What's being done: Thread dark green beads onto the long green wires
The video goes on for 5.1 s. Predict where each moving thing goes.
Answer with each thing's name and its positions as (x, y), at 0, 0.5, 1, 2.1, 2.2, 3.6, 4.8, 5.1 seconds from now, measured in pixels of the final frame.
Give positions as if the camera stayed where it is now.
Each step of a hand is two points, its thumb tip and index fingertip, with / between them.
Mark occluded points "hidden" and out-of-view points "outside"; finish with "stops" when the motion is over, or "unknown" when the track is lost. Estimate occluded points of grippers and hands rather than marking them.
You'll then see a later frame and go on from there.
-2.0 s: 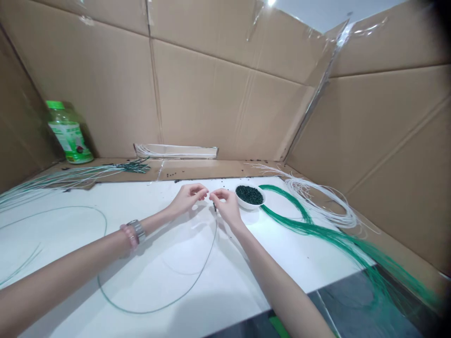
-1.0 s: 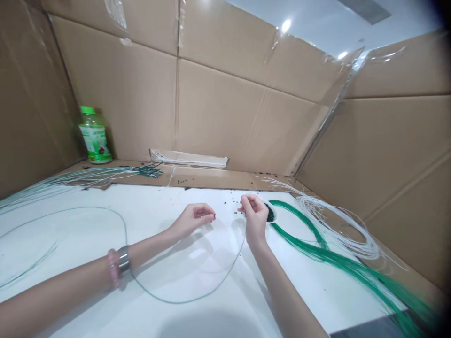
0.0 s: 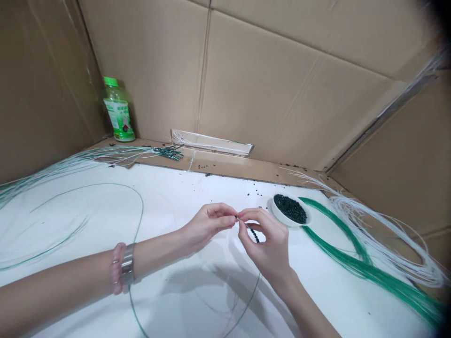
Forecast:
long green wire: (139, 324) (139, 324) (140, 325) (140, 328) (139, 329) (130, 332) (160, 298) (156, 321)
dark green bead: hidden hidden hidden hidden hidden hidden (253, 198) (249, 210)
left hand: (240, 221)/(236, 217) (238, 222)/(237, 218) (240, 222)/(238, 221) (240, 223)/(237, 221) (239, 222)/(234, 218) (231, 217)/(230, 219) (255, 196)/(252, 196) (254, 210)/(248, 210)
right hand: (243, 223)/(241, 225) (242, 224)/(240, 226) (242, 226)/(239, 228) (243, 221)/(241, 225) (246, 220)/(242, 222) (241, 226)/(240, 228) (264, 199)/(263, 205) (256, 215)/(256, 219)

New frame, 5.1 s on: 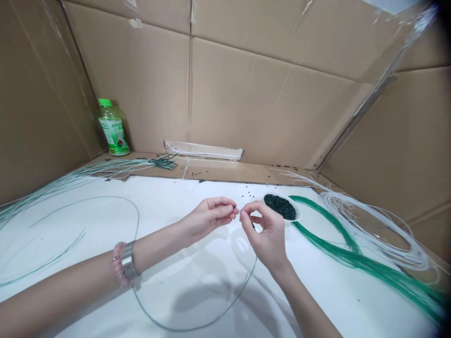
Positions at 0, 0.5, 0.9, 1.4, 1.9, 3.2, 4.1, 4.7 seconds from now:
dark green bead: (235, 209) (232, 216) (233, 218) (233, 218) (233, 217) (233, 216) stops
left hand: (238, 209)/(235, 209) (233, 218)/(230, 214) (234, 221)/(232, 217) (234, 223)/(232, 219) (234, 220)/(233, 217) (235, 217)/(233, 217) (232, 216)/(231, 220) (230, 213)/(232, 219)
right hand: (243, 213)/(242, 218) (240, 221)/(240, 226) (240, 222)/(239, 228) (239, 223)/(239, 229) (238, 220)/(238, 226) (237, 216)/(235, 222) (238, 219)/(233, 224) (236, 217)/(235, 218)

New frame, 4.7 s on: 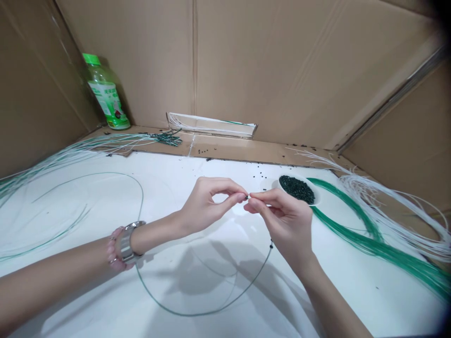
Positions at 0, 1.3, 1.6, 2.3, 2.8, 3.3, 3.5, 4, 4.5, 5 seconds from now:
long green wire: (155, 300) (174, 268) (178, 268) (177, 269) (164, 276) (122, 322) (122, 317) (122, 320) (121, 322) (118, 324)
dark green bead: hidden hidden hidden hidden (234, 191) (218, 206) (219, 211) (222, 212) stops
left hand: (246, 197)/(248, 203) (267, 187)/(264, 184) (267, 187)/(265, 183) (270, 188)/(269, 183) (238, 192)/(234, 191) (218, 207)/(217, 207) (220, 211)/(219, 210) (224, 216)/(222, 213) (223, 213)/(225, 213) (223, 211)/(223, 214)
right hand: (252, 201)/(251, 202) (283, 172)/(282, 179) (279, 171)/(277, 179) (277, 181)/(276, 185) (258, 182)/(256, 187) (231, 210)/(227, 214) (230, 214)/(224, 218) stops

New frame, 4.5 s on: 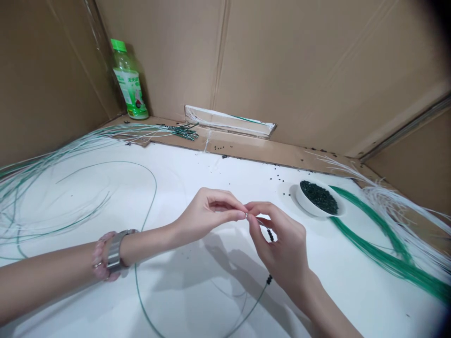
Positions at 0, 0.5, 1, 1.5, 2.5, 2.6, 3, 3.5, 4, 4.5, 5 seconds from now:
long green wire: (147, 317) (145, 320) (147, 322) (143, 326) (140, 328) (140, 328) (141, 328) (142, 329) stops
left hand: (248, 215)/(250, 215) (248, 212)/(247, 216) (247, 206)/(244, 214) (247, 207)/(248, 211) (248, 211)/(248, 217) (248, 211)/(248, 217) (247, 210)/(247, 218) (247, 210)/(248, 217) (248, 209)/(247, 224) (249, 213)/(251, 221) (248, 213)/(250, 220)
right hand: (252, 218)/(248, 219) (254, 216)/(249, 221) (256, 217)/(253, 221) (252, 219)/(250, 222) (253, 216)/(250, 222) (254, 216)/(251, 224) (253, 219)/(249, 226) (255, 217)/(252, 224) (256, 221)/(253, 226) (256, 221)/(254, 229) (255, 218)/(252, 225)

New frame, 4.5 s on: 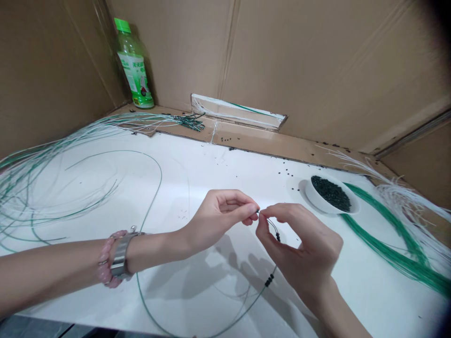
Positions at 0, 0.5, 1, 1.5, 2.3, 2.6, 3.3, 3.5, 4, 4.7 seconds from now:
long green wire: (151, 317) (152, 318) (152, 318) (152, 318) (153, 318) (152, 314) (137, 317) (135, 317) (143, 310) (141, 301)
left hand: (259, 207)/(262, 216) (258, 207)/(260, 214) (257, 205)/(257, 212) (257, 205)/(256, 212) (256, 203)/(257, 208) (257, 201)/(256, 208) (258, 210)/(260, 216) stops
right hand: (266, 216)/(265, 223) (265, 213)/(262, 219) (264, 212)/(259, 218) (262, 211)/(258, 217) (269, 217)/(266, 221) (272, 213)/(272, 216) (272, 217)/(272, 222) (270, 217)/(273, 222) (272, 215)/(273, 222) (268, 217)/(269, 228)

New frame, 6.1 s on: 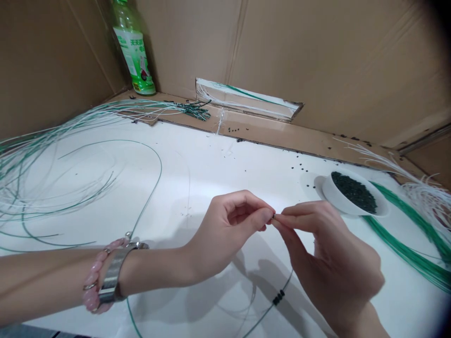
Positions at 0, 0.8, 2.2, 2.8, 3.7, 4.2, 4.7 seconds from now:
long green wire: (134, 324) (133, 332) (187, 265) (208, 263) (160, 315) (157, 313) (172, 315)
dark green bead: hidden hidden hidden hidden (317, 194) (313, 202) (335, 204)
left hand: (277, 211)/(278, 221) (278, 209)/(278, 219) (344, 162)/(331, 171) (298, 168)/(296, 163) (314, 196)/(316, 200) (304, 202)/(297, 210) (324, 209)/(336, 212)
right hand: (280, 224)/(280, 231) (279, 223)/(297, 244) (344, 172)/(330, 176) (359, 172)/(343, 171) (323, 200)/(315, 221) (316, 205)/(305, 225) (325, 213)/(337, 217)

